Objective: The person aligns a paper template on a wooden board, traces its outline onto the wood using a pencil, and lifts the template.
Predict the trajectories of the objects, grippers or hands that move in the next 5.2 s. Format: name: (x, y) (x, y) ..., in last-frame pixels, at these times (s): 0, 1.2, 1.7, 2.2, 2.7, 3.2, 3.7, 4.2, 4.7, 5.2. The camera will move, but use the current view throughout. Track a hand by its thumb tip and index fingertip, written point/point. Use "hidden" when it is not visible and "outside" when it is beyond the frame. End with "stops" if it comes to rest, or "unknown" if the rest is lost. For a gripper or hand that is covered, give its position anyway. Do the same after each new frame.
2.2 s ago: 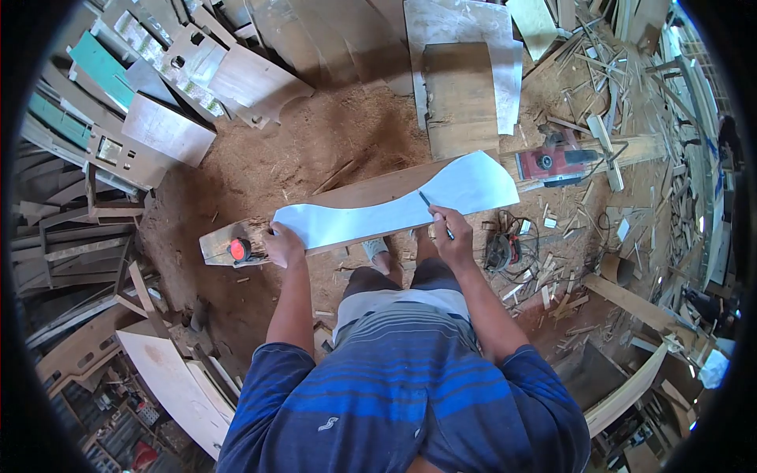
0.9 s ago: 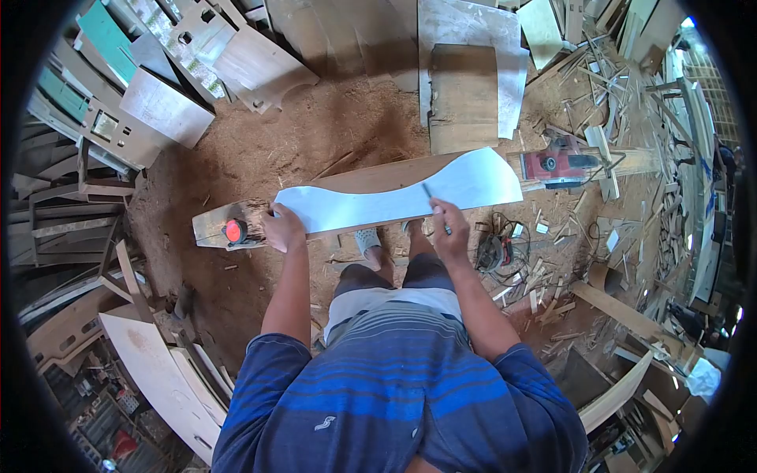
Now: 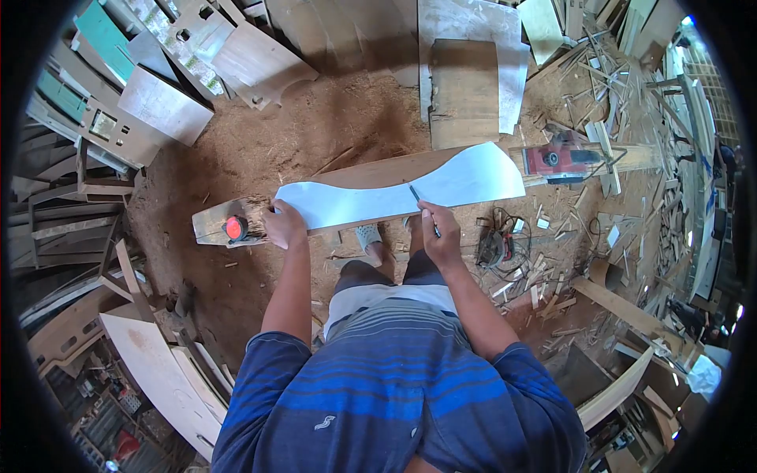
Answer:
dark green pencil: (425, 209) (407, 215) (403, 216) (412, 212) (416, 212) (417, 208) (419, 167) (392, 159) (373, 158) (376, 156)
left hand: (274, 199)/(272, 210) (273, 200)/(270, 211) (273, 200)/(271, 212) (272, 200)/(270, 210) (273, 199)/(269, 210) (272, 199)/(269, 210) (271, 200)/(270, 210) (291, 201)/(272, 216) (299, 200)/(282, 209) unknown
right hand: (431, 211)/(426, 203) (412, 215)/(408, 207) (405, 218)/(402, 209) (412, 216)/(409, 207) (417, 215)/(416, 206) (421, 212)/(418, 204) (409, 172)/(404, 167) (390, 169)/(386, 171) (374, 168)/(373, 170) (374, 168)/(373, 170)

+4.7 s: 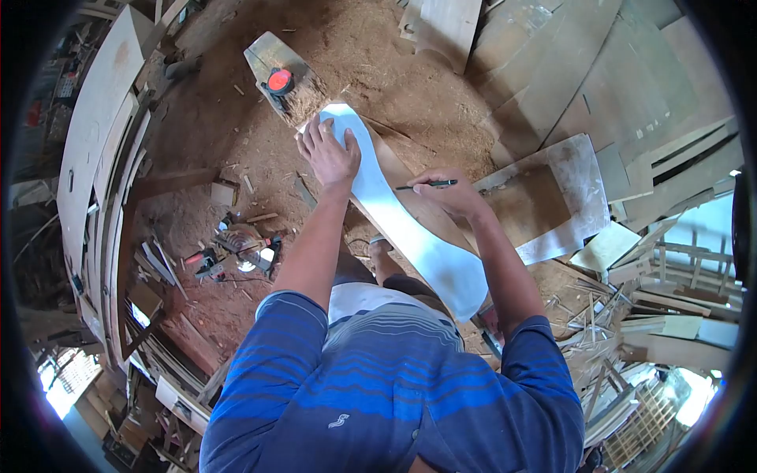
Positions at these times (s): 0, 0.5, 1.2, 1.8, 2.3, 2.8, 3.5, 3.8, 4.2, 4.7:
dark green pencil: (428, 184) (431, 186) (425, 179) (422, 174) (421, 173) (416, 164) (414, 160) (414, 158) (413, 160) (409, 152)
right hand: (419, 192)/(416, 190) (419, 190)/(415, 189) (416, 186)/(411, 185) (412, 182)/(409, 180) (408, 175)/(404, 176) (402, 166)/(405, 175) (401, 166)/(396, 166) (401, 164)/(395, 163) (400, 164)/(394, 166) (396, 157)/(390, 156)

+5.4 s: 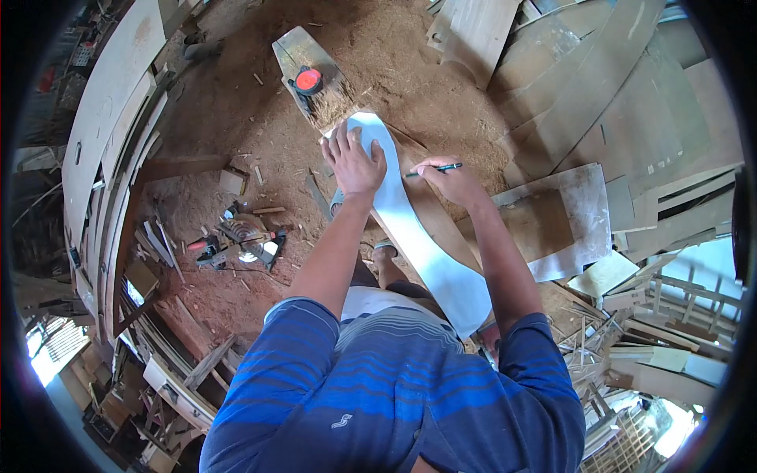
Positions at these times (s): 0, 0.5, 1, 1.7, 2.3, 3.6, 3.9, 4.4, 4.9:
dark green pencil: (434, 169) (434, 168) (435, 173) (436, 185) (432, 161) (429, 145) (437, 144) (423, 135) (423, 133)
left hand: (373, 143)/(358, 129) (373, 142)/(357, 129) (374, 142)/(357, 128) (374, 143)/(357, 128) (374, 143)/(357, 128) (381, 143)/(357, 127) (392, 149)/(359, 126) (379, 139)/(358, 124) (382, 140)/(357, 123)
right hand: (422, 170)/(414, 168) (421, 170)/(414, 169) (423, 175)/(414, 176) (423, 189)/(416, 191) (421, 160)/(412, 160) (417, 145)/(409, 146) (426, 141)/(417, 142) (413, 134)/(404, 134) (411, 132)/(403, 132)

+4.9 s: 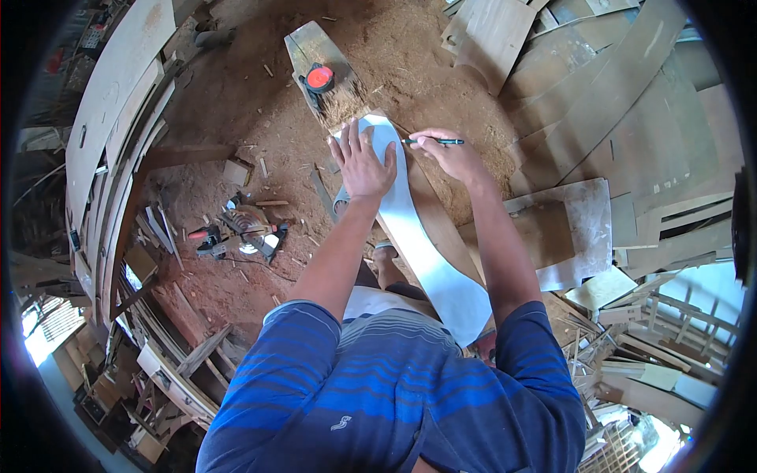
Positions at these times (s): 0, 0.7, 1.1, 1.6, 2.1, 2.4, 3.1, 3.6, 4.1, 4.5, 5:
dark green pencil: (434, 141) (434, 138) (433, 137) (432, 136) (435, 141) (433, 137) (433, 138) (438, 157) (443, 181) stops
left hand: (391, 145)/(368, 127) (392, 154)/(395, 133) stops
right hand: (422, 140)/(413, 139) (412, 141)/(413, 138) (412, 140)/(410, 137) (411, 141)/(410, 140) (414, 145)/(412, 143) (411, 140)/(408, 139) (412, 141)/(410, 143) (418, 161)/(415, 159) (422, 186)/(418, 182) stops

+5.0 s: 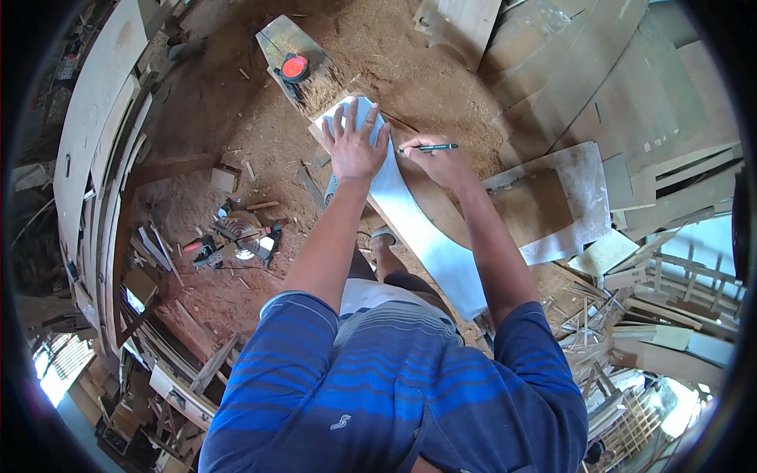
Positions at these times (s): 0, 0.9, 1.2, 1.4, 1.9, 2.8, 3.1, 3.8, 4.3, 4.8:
white curved paper template: (397, 213) (403, 218) (405, 220) (406, 222) (407, 225) (429, 244) (428, 244) (427, 244) (399, 232) (355, 215)
dark green pencil: (429, 148) (444, 183) (448, 191) (449, 197) (455, 203) (498, 308) (503, 321) (452, 377) (413, 418) (363, 458)
right hand: (409, 155)/(407, 153) (427, 196)/(424, 195) (432, 205)/(430, 206) (435, 213)/(434, 212) (441, 221)/(441, 219) (492, 300)/(505, 300) (493, 311)/(505, 312) (440, 362)/(454, 363) (369, 399)/(390, 401) (284, 442)/(316, 461)

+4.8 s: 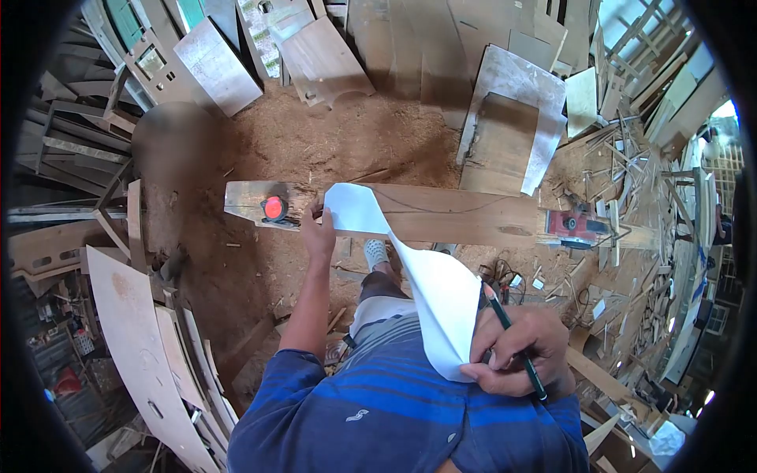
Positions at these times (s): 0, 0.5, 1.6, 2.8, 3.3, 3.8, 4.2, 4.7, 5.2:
white curved paper template: (400, 248) (388, 271) (407, 315) (468, 312) (502, 302) (530, 316) (539, 323) (559, 290) (567, 321)
dark green pencil: (513, 341) (522, 368) (575, 396) (641, 383) (612, 331) (633, 314) (638, 308) (627, 360) (624, 419)
left hand: (327, 209)/(318, 201) (345, 212)/(341, 198) (330, 237)/(342, 233) (344, 246)/(350, 242) (375, 262)/(372, 255) (412, 319)/(407, 305) (397, 327)/(397, 323) (450, 201)/(451, 184) (481, 242)/(475, 239)
right hand: (468, 377)/(492, 366) (468, 421)/(501, 404) (526, 443)/(564, 428) (622, 388)/(637, 370) (598, 327)/(604, 319) (620, 310)/(625, 301) (625, 304)/(630, 296) (623, 343)/(628, 341) (631, 399)/(631, 400)

